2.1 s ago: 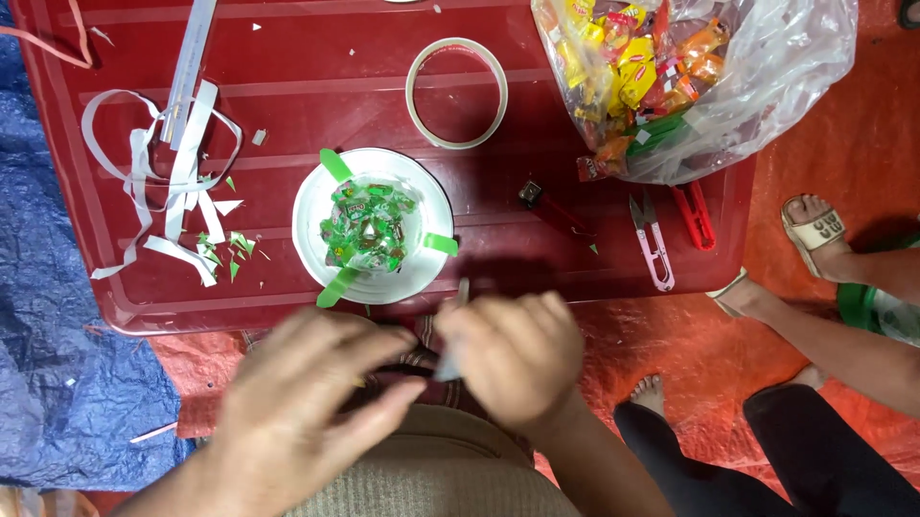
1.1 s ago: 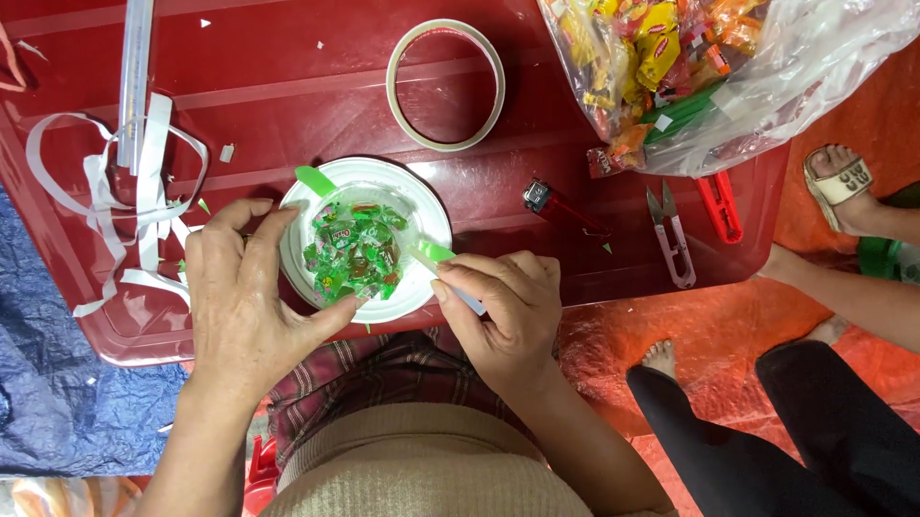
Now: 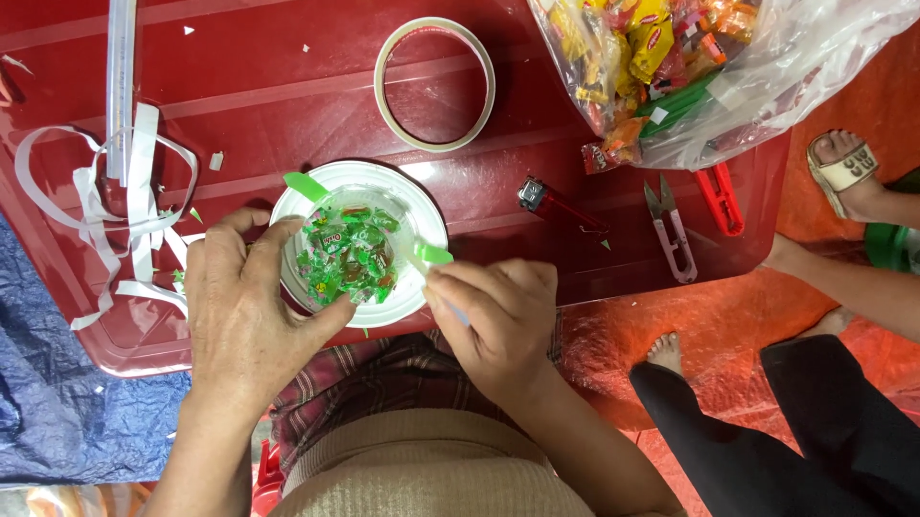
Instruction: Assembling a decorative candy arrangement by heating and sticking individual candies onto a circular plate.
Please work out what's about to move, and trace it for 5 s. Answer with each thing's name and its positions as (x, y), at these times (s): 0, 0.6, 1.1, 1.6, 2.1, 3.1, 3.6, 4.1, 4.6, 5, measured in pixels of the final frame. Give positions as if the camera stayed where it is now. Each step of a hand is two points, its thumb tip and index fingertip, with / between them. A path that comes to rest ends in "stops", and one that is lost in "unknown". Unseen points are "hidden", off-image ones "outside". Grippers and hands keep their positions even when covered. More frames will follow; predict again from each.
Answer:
short translucent glue stick: (438, 290) (434, 303) (502, 259) (492, 230) (484, 215) stops
yellow wrapped candy: hidden hidden hidden (210, 356) (402, 418) (411, 251) (409, 246) (402, 243) stops
left hand: (344, 297)/(294, 220) (346, 299)/(296, 220) (354, 307)/(291, 220) (216, 374)/(180, 275) (408, 432)/(374, 401) (351, 327)/(277, 228) (357, 302)/(284, 201) (353, 294)/(294, 199) (350, 291)/(309, 199) (352, 294)/(301, 195)
right hand: (430, 281)/(430, 280) (431, 298)/(432, 296) (510, 272)/(507, 252) (505, 245)/(499, 254) (425, 418)/(410, 387) (409, 258)/(411, 240) (405, 253)/(411, 241) (405, 250)/(405, 236) (403, 245)/(404, 236) (410, 243)/(413, 238)

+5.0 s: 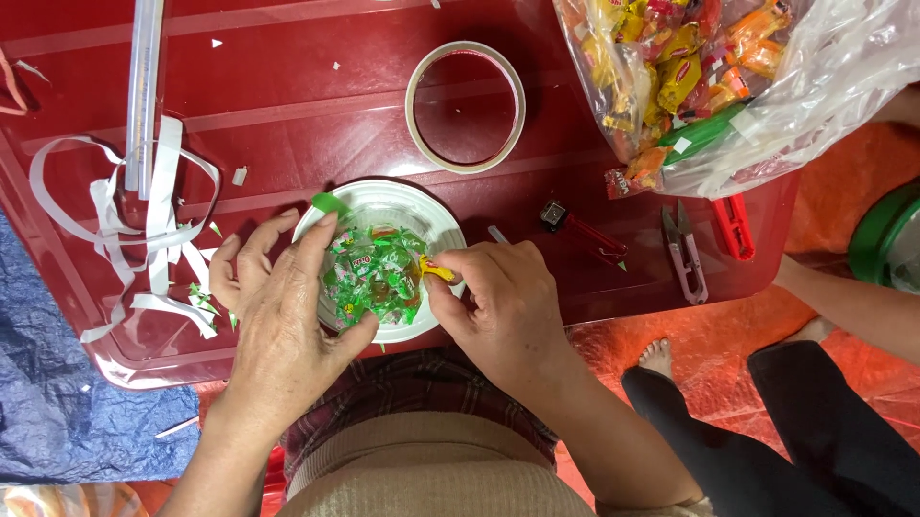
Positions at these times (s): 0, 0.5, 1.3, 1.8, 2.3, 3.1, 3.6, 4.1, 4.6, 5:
yellow wrapped candy: (436, 269) (438, 270) (435, 272) (433, 272) (422, 271) (419, 293) stops
green and brown wrapped candy: hidden hidden hidden hidden hidden hidden hidden hidden (404, 209) (471, 197)
white plate with cup of green candies: (379, 260) (379, 262) (378, 263) (380, 259) (378, 258) (380, 261) (372, 280) (365, 271) (370, 270) (371, 266)
left hand: (377, 316)/(333, 222) (376, 317)/(332, 221) (376, 322)/(326, 200) (387, 328)/(346, 218) (389, 330)/(343, 211) (374, 340)/(326, 208) (337, 255)/(366, 209) (383, 355)/(303, 245) (407, 339)/(299, 223) (383, 322)/(298, 216)
right hand: (438, 269)/(444, 266) (439, 267)/(439, 264) (430, 281)/(436, 258) (427, 285)/(435, 256) (423, 290)/(434, 264) (444, 318)/(454, 272) (438, 260)/(426, 238) (376, 235)/(371, 226) (415, 200)/(416, 198) (489, 202)/(491, 193)

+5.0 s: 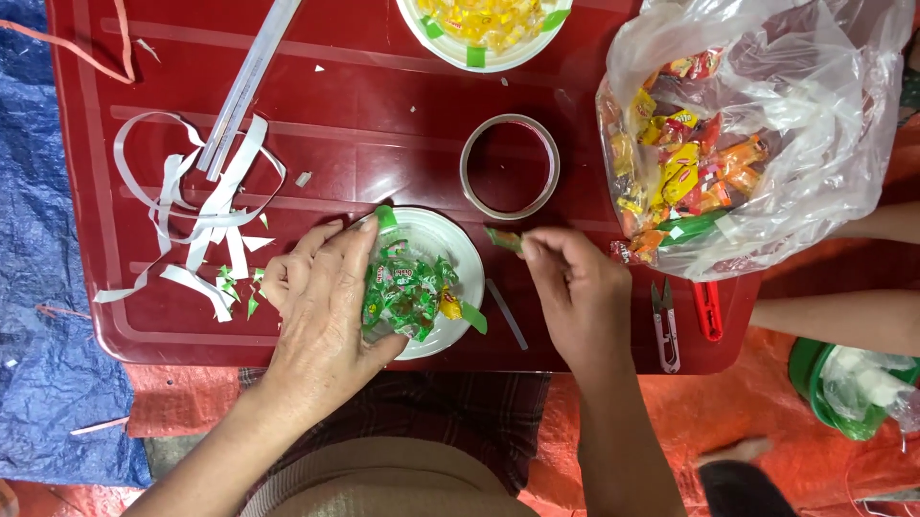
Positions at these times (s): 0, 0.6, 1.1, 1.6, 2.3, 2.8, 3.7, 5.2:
green and brown wrapped candy: (505, 240) (506, 253) (507, 263) stops
green wrapped candy: hidden hidden (506, 237) (550, 243) stops
green wrapped candy: hidden hidden hidden hidden (500, 275) (575, 238) (589, 225) (589, 225)
left hand: (402, 337)/(369, 224) (382, 330)/(374, 214) (382, 335)/(379, 209) (387, 329)/(388, 208) (398, 342)/(409, 219) (395, 364)/(423, 225) (387, 363)/(352, 269) (426, 328)/(431, 241)
right hand: (529, 246)/(528, 240) (423, 258)/(410, 226) (526, 243)/(537, 233) (456, 312)/(475, 278) (540, 288)/(528, 278) (605, 248)/(605, 243) (463, 341)/(470, 327) (735, 259)/(745, 248)

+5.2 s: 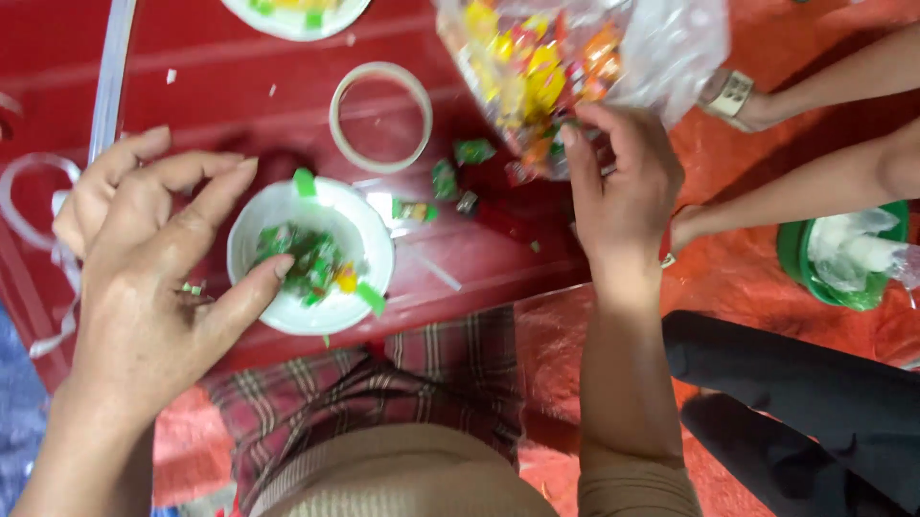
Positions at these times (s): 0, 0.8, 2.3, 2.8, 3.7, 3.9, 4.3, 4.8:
short translucent glue stick: (438, 271) (438, 271) (426, 264) (469, 302) (479, 393) (450, 390) (436, 372) (441, 386)
yellow wrapped candy: hidden outside (236, 374) (279, 406) (337, 413) (331, 414) (312, 403) (315, 400)
left hand: (288, 262)/(253, 173) (408, 186)/(421, 106) (258, 391)/(267, 353) (280, 417)/(296, 378) (338, 439)/(343, 399) (335, 438)/(338, 407) (312, 422)/(323, 383) (315, 423)/(325, 386)
right hand: (574, 125)/(581, 112) (598, 15)/(586, 38) (421, 281)/(437, 260) (470, 329)/(453, 313) (507, 423)/(454, 418) (412, 440)/(408, 419) (394, 413)/(382, 399) (369, 438)/(370, 415)

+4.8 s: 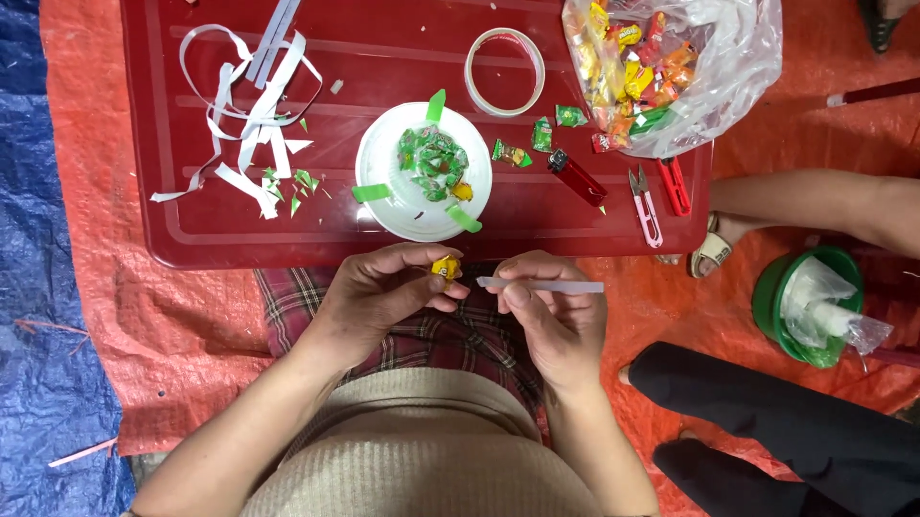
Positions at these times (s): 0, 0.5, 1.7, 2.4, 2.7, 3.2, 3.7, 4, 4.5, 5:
short translucent glue stick: (540, 286) (552, 282) (531, 200) (522, 208) (522, 208) (522, 208) (522, 208) (522, 208) (522, 208) (539, 193)
red lighter: (576, 178) (576, 178) (576, 178) (576, 178) (576, 178) (576, 178) (610, 168) (595, 180) (598, 193) (572, 226)
yellow wrapped candy: (446, 267) (431, 282) (437, 274) (458, 302) (470, 303) (458, 242) (447, 150) (515, 123) (504, 121) (526, 248)
left hand: (443, 287)/(456, 258) (443, 289)/(436, 263) (438, 295)/(437, 262) (465, 316)/(465, 293) (462, 322)/(470, 296) (456, 267)/(459, 225) (453, 172)/(446, 138) (517, 148)/(516, 115) (508, 141)/(505, 109) (548, 269)/(544, 253)
right hand: (510, 289)/(506, 275) (526, 276)/(519, 258) (531, 221)/(528, 211) (474, 298)/(472, 295) (487, 295)/(478, 287) (584, 195)/(602, 163) (612, 181)/(615, 160) (605, 180)/(591, 153) (577, 188)/(591, 190) (549, 208)/(558, 208)

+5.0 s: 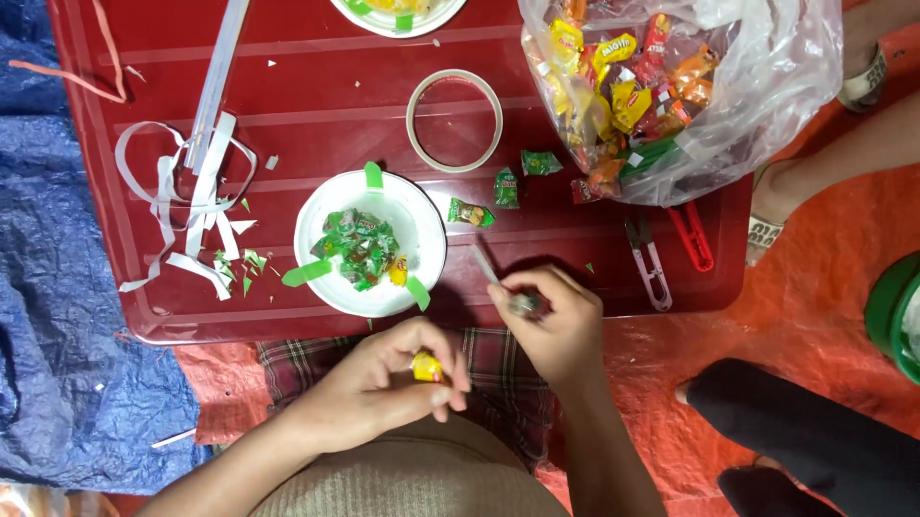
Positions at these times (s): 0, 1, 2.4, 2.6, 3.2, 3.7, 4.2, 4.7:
short translucent glue stick: (486, 266) (404, 327) (304, 309) (305, 303) (295, 338) (285, 354) (291, 373) (295, 378)
red lighter: (526, 304) (504, 312) (394, 351) (384, 350) (397, 339) (390, 346) (407, 356) (395, 363)
yellow wrapped candy: (427, 368) (331, 369) (236, 356) (237, 348) (221, 368) (211, 384) (215, 411) (219, 418)
left hand: (452, 394)/(448, 375) (390, 354)/(395, 334) (281, 338)/(284, 314) (284, 332)/(287, 305) (278, 355)/(263, 349) (263, 363)/(253, 349) (263, 381)/(256, 374) (266, 382)/(258, 377)
right hand: (493, 289)/(502, 289) (502, 324)/(485, 298) (393, 329)/(377, 354) (377, 337)/(367, 355) (388, 307)/(380, 350) (380, 319)/(379, 344) (407, 323)/(396, 342) (393, 349)/(383, 378)

